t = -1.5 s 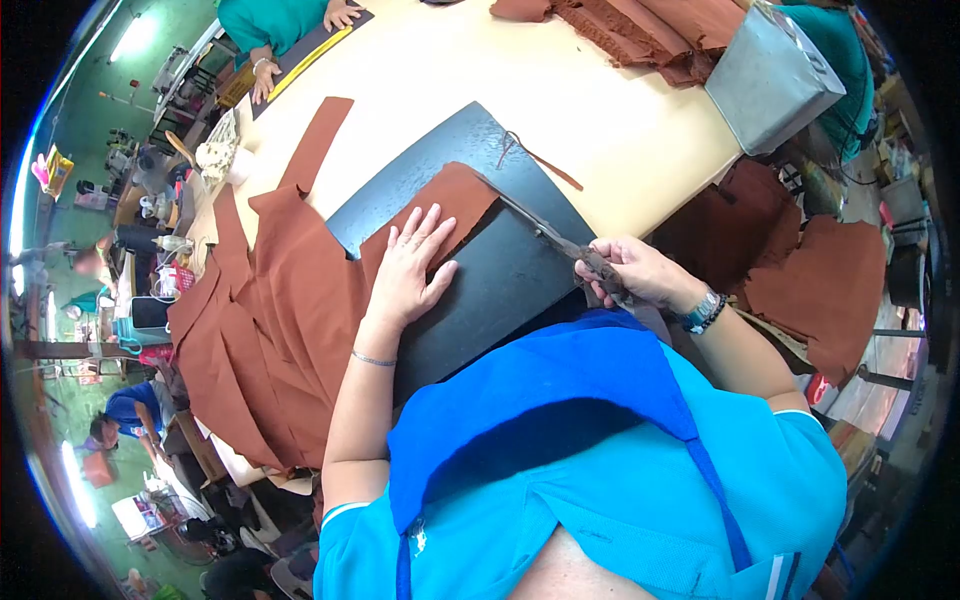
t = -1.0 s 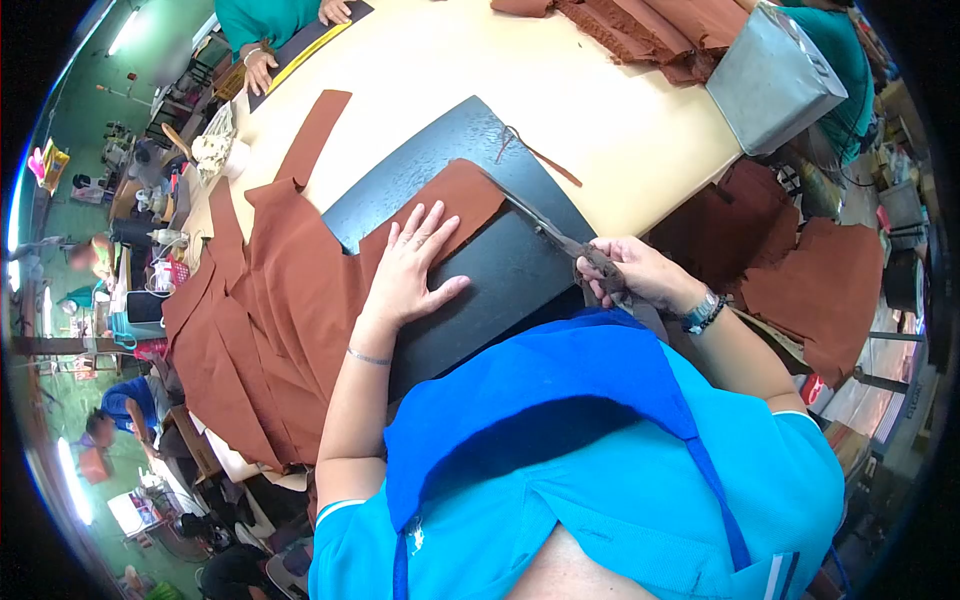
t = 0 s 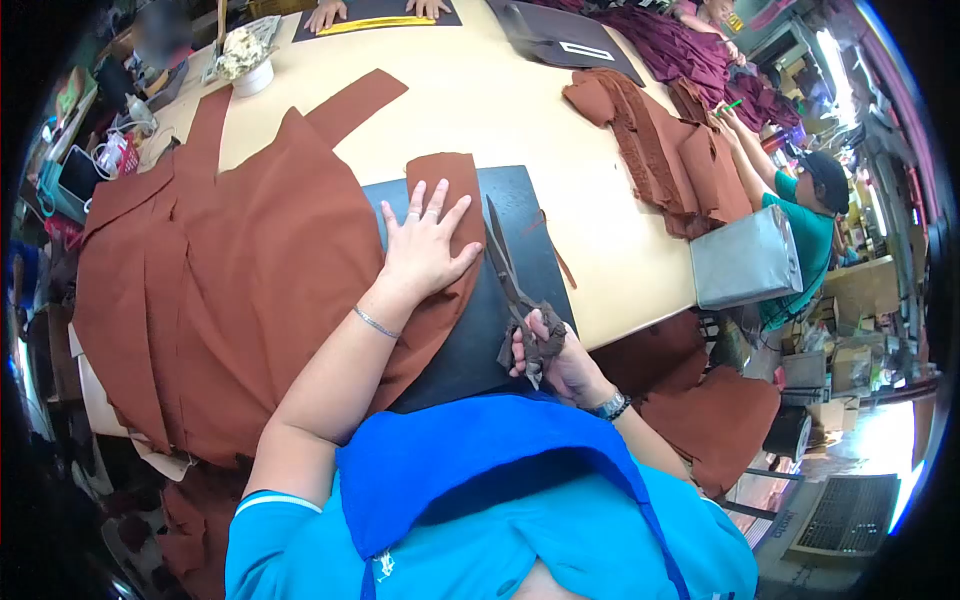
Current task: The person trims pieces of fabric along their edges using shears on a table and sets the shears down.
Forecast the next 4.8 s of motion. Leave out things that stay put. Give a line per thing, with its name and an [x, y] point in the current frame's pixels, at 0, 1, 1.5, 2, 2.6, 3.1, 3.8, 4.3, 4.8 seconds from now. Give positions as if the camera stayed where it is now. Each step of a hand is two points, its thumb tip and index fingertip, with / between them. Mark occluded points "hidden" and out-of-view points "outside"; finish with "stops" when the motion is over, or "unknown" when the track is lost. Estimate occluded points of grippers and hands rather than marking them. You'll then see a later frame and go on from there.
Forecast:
large metal shears with cloth-wrapped handles: [516, 297] [504, 285] [500, 272] [496, 260] [495, 247] [563, 272] [583, 328] [578, 318] [577, 315]
brown fabric piece with two straps: [293, 255] [296, 254] [299, 252] [301, 250] [297, 248] [299, 237] [323, 243] [323, 242] hidden
right hand: [535, 310]/[519, 335] [511, 302]/[509, 318] [499, 290]/[499, 303] [493, 272]/[493, 289] [490, 256]/[490, 271] [583, 283]/[561, 306] [605, 336]/[588, 351] [588, 328]/[589, 351] [579, 331]/[586, 345]

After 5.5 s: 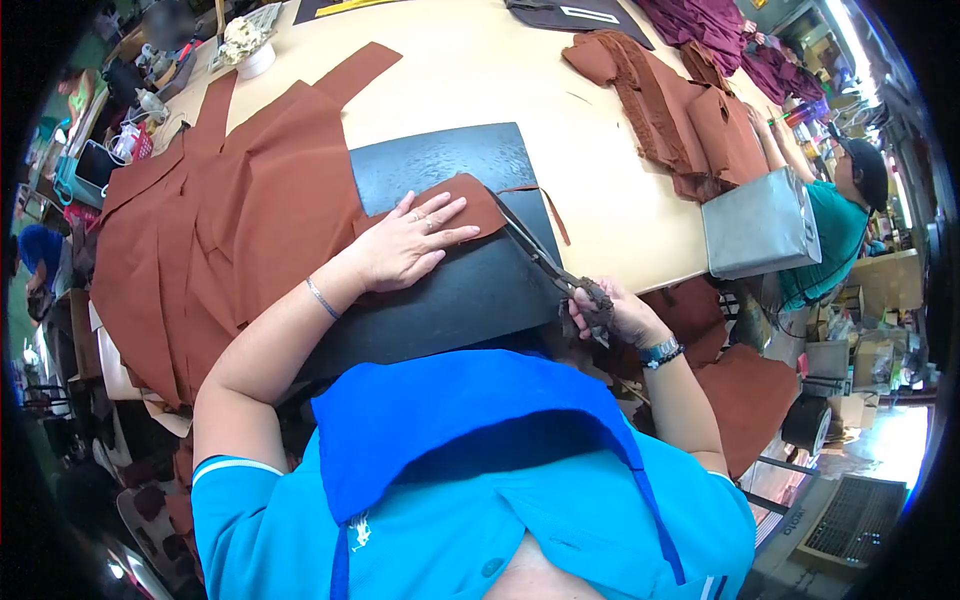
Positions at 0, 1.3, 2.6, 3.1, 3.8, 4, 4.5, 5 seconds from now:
large metal shears with cloth-wrapped handles: [558, 276] [549, 263] [609, 268] [607, 303] [553, 308] [542, 296] [538, 298] [546, 304]
brown fabric piece with two straps: hidden hidden [320, 207] [353, 113] [330, 131] [331, 135] [338, 140] [376, 131]
right hand: [572, 295]/[573, 305] [561, 287]/[566, 299] [610, 292]/[606, 302] [608, 337]/[610, 344] [589, 343]/[589, 351] [579, 317]/[575, 330] [575, 326]/[578, 336] [581, 342]/[589, 343]

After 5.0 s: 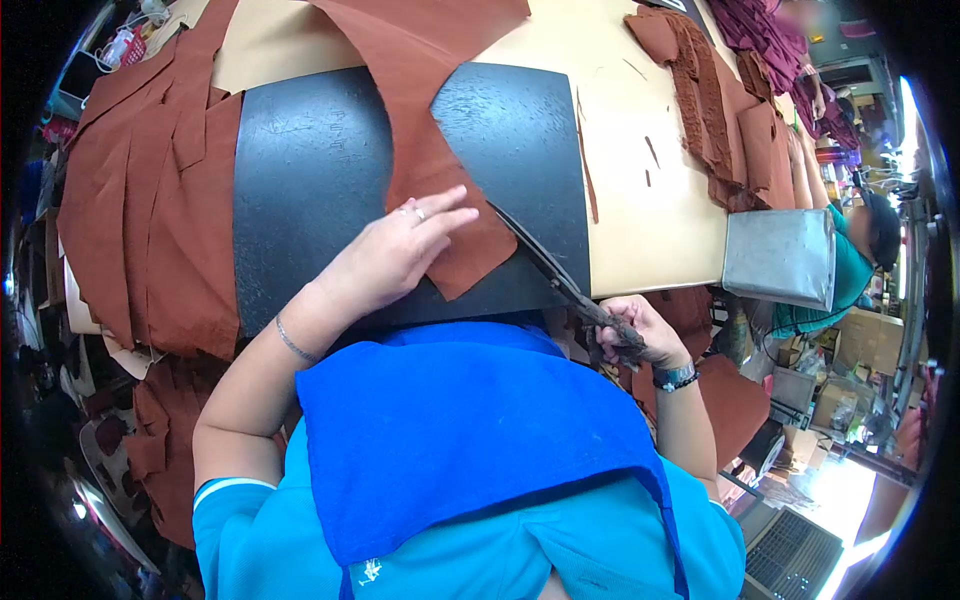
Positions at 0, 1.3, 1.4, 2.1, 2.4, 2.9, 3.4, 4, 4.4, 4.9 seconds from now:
large metal shears with cloth-wrapped handles: [567, 286] [530, 274] [529, 274] [528, 254] [511, 237] [505, 236] [489, 238] [480, 234] [475, 234] [473, 232]
brown fabric piece with two straps: [413, 45] [382, 65] [379, 65] [369, 64] [370, 56] [367, 54] [372, 50] [378, 48] [368, 52] [359, 67]
left hand: [452, 254]/[471, 218] [452, 271]/[391, 168] [451, 267]/[392, 170] [421, 221]/[380, 126] [426, 232]/[378, 135] [428, 242]/[379, 143] [417, 220]/[381, 152] [382, 189]/[381, 99] [392, 198]/[377, 109] [392, 202]/[376, 113]
right hand: [599, 337]/[605, 339] [548, 320]/[559, 325] [549, 317]/[559, 322] [557, 300]/[567, 311] [540, 284]/[552, 292] [531, 281]/[542, 292] [509, 291]/[510, 299] [492, 284]/[501, 298] [485, 273]/[492, 293] [483, 273]/[494, 290]

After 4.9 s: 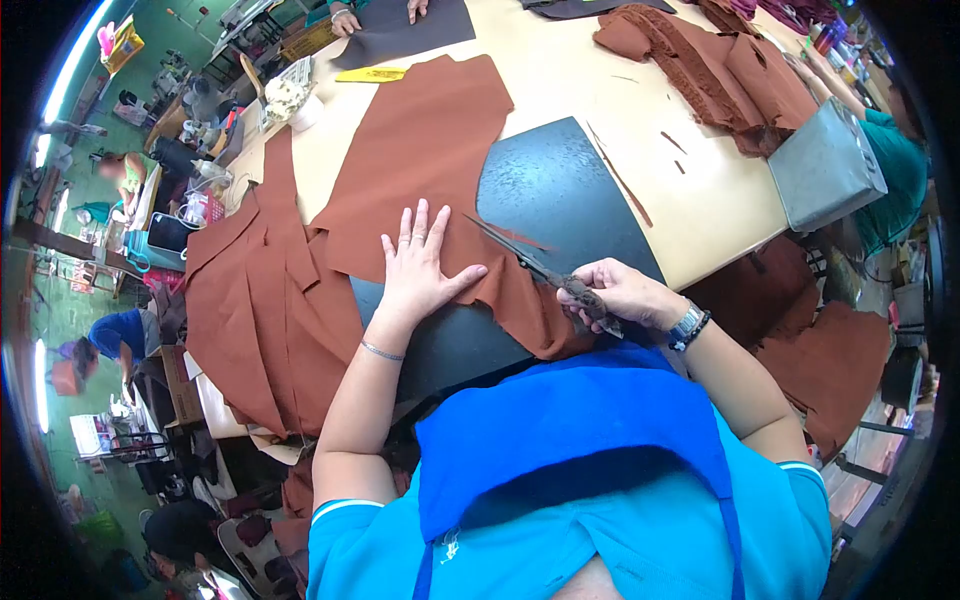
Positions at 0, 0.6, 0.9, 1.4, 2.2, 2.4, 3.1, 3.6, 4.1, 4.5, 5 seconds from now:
large metal shears with cloth-wrapped handles: [542, 270] [541, 270] [542, 279] [549, 282] [542, 268] [551, 270] [553, 264] [554, 263] [559, 263] stops
brown fabric piece with two straps: [414, 180] [409, 184] [407, 186] [411, 187] [410, 200] [410, 204] [411, 221] [414, 229] [417, 238] [419, 243] [420, 247]
right hand: [560, 298]/[574, 309] [559, 300]/[571, 309] [554, 307]/[573, 319] [562, 311]/[574, 326] [554, 295]/[569, 311] [564, 300]/[577, 315] [560, 287]/[576, 306] [567, 284]/[579, 304] [567, 285]/[575, 303] [565, 281]/[572, 299] [564, 276]/[575, 292]

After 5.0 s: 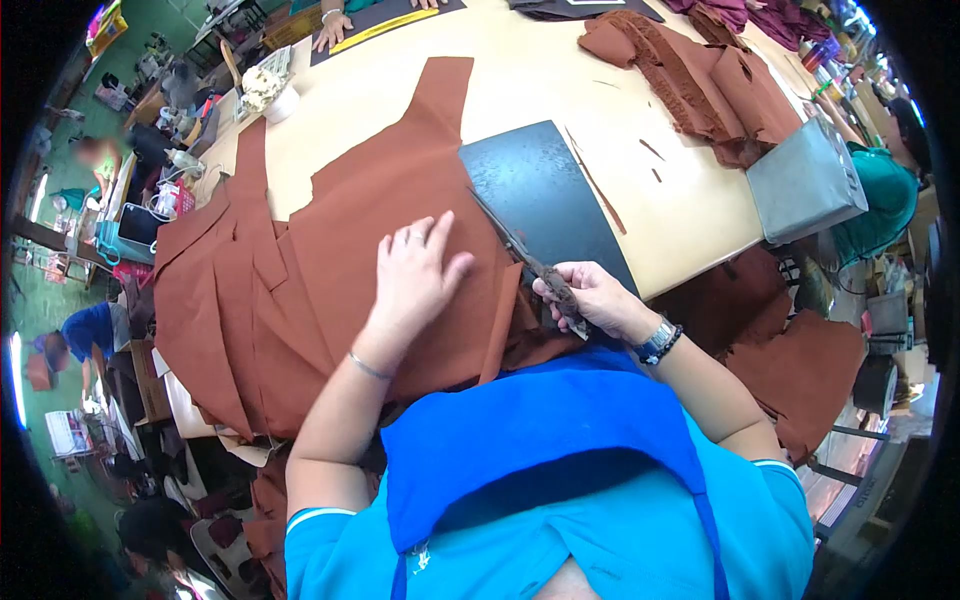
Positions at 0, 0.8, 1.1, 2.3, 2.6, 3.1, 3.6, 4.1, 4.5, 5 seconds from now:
brown fabric piece with two straps: [390, 247] hidden hidden [415, 281] [418, 285] [423, 293] [419, 297] [415, 291] [412, 289] [407, 287]
right hand: [536, 283]/[547, 299] [531, 258]/[545, 276] [531, 258]/[545, 277] [534, 271]/[541, 285] [529, 270]/[538, 285] [529, 274]/[541, 287] [551, 275]/[563, 291] [553, 273]/[565, 286] [533, 276]/[547, 290] [530, 283]/[545, 299]

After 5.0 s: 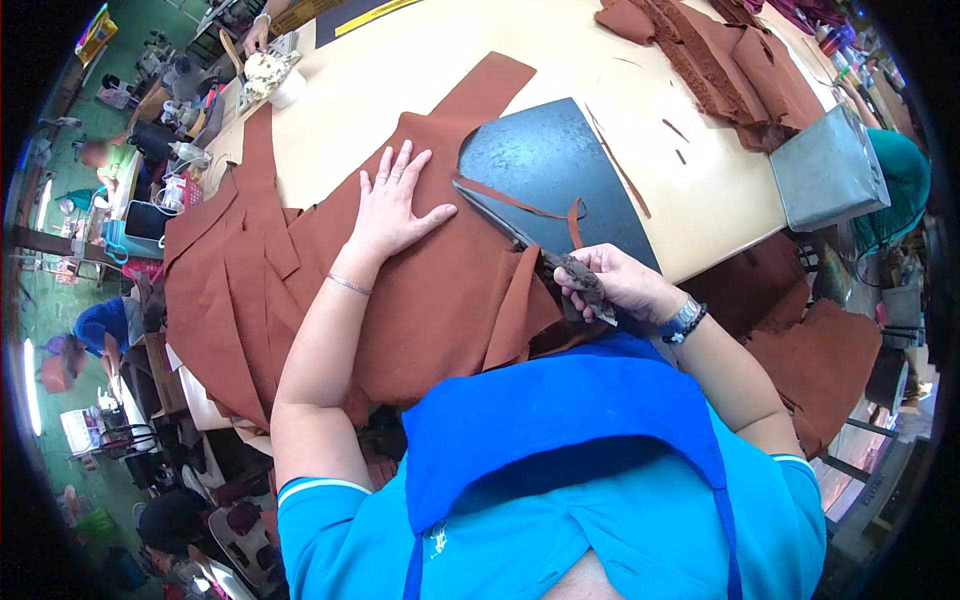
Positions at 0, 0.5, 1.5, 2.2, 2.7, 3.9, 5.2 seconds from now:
large metal shears with cloth-wrapped handles: [538, 249] [529, 242] [531, 249] [545, 251] [594, 298] [587, 300] [586, 301]
brown fabric piece with two straps: [425, 273] [422, 273] hidden [446, 292] [481, 300] hidden [472, 303]
right hand: [555, 271]/[570, 288] [546, 267]/[558, 280] [540, 278]/[559, 286] [566, 262]/[577, 293] [626, 330]/[621, 343] [600, 344]/[618, 344] [597, 338]/[611, 346]

